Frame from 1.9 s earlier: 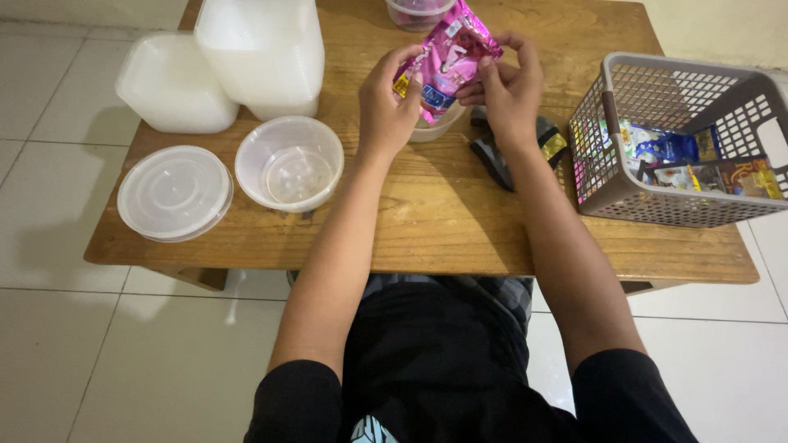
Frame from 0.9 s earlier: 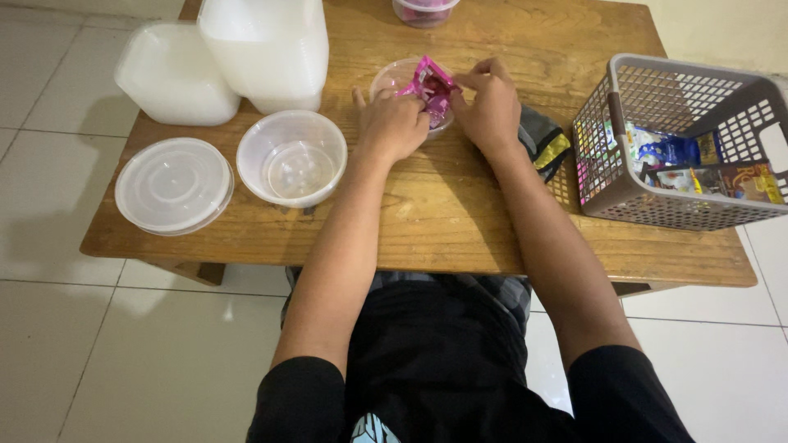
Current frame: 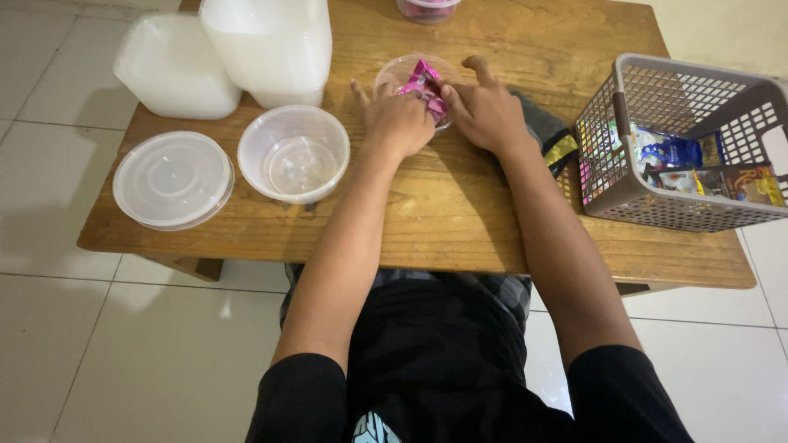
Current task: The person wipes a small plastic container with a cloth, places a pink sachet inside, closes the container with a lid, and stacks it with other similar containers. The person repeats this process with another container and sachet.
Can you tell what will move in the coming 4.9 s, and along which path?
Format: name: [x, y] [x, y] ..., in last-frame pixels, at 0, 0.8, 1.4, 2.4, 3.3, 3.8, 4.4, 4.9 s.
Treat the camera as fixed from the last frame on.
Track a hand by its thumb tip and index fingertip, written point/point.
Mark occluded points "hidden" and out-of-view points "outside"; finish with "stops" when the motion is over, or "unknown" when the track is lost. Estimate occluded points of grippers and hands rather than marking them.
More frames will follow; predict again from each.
pink sachet: [425, 89] [436, 89] [420, 103] [431, 110] stops
clear round plastic lid: [172, 177] [172, 177] [172, 177] [172, 177] [166, 185] [156, 181] [145, 175] [152, 170]
stack of translucent round lids: [174, 183] [174, 183] [174, 183] [174, 183] [174, 183] [161, 184] [150, 178] [157, 173]
left hand: [422, 110]/[419, 120] [426, 94]/[423, 75] [383, 98]/[378, 78] [125, 168]/[110, 146] [122, 191]/[96, 176] [119, 189]/[86, 167] [122, 190]/[89, 164] [134, 194]/[92, 174]
right hand: [445, 91]/[443, 83] [460, 69]/[452, 66] [430, 82]/[428, 77] [224, 172]/[205, 143] [216, 220]/[227, 168] [206, 215]/[213, 167] [200, 212]/[203, 165] [194, 187]/[199, 153]

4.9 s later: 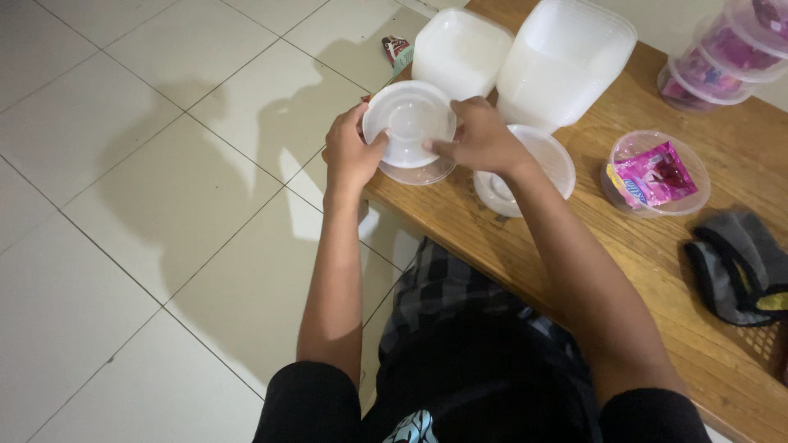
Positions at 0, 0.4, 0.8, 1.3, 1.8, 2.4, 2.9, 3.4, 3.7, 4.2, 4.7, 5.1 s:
clear round plastic lid: [410, 122] [414, 126] [412, 127] [414, 127] [425, 120] [529, 107] [700, 119] [713, 123] [706, 121] [745, 125] [722, 118] [698, 111]
dark gray cloth: [739, 266] [739, 266] [739, 266] [739, 266] [739, 266] [739, 266] [739, 266] [723, 252] [746, 243] [726, 207] [715, 183] [693, 172]
left hand: [386, 133]/[368, 106] [389, 123]/[371, 107] [398, 118]/[368, 96] [402, 115]/[374, 89] [405, 107]/[385, 80] [491, 79]/[498, 57] [661, 132]/[663, 82] [669, 135]/[673, 90] [662, 135]/[663, 91] [713, 147]/[722, 126] [701, 146]/[695, 89] [655, 118]/[666, 104]
right hand: [433, 149]/[447, 124] [452, 123]/[460, 107] [457, 121]/[461, 106] [460, 111]/[465, 101] [474, 99]/[468, 91] [583, 93]/[588, 80] [766, 126]/[778, 119] [736, 214]/[761, 223] [768, 195]/outside [745, 160]/outside [691, 169]/[739, 137] [652, 181]/[713, 124]

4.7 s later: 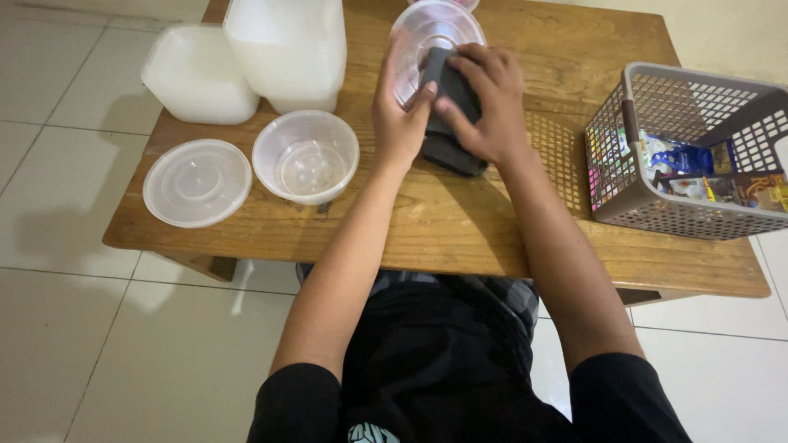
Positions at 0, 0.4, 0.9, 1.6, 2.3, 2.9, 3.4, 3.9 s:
clear round plastic lid: [436, 52] [426, 50] [432, 39] [435, 32] [427, 29] stops
dark gray cloth: [451, 111] [435, 108] [434, 102] [446, 99] [438, 99] [446, 97] [456, 92] [441, 99]
left hand: [437, 81]/[404, 35] [397, 70]/[405, 53] [397, 65]/[414, 60] [400, 67]/[413, 50] [407, 78]/[396, 44] [400, 65]/[411, 54] [389, 61]/[406, 54] [399, 67]/[404, 53]
right hand: [439, 104]/[455, 62] [423, 125]/[434, 59] [427, 120]/[430, 65] [435, 109]/[444, 56] [432, 118]/[429, 65] [445, 107]/[442, 59] [454, 103]/[455, 56] [439, 115]/[435, 67]

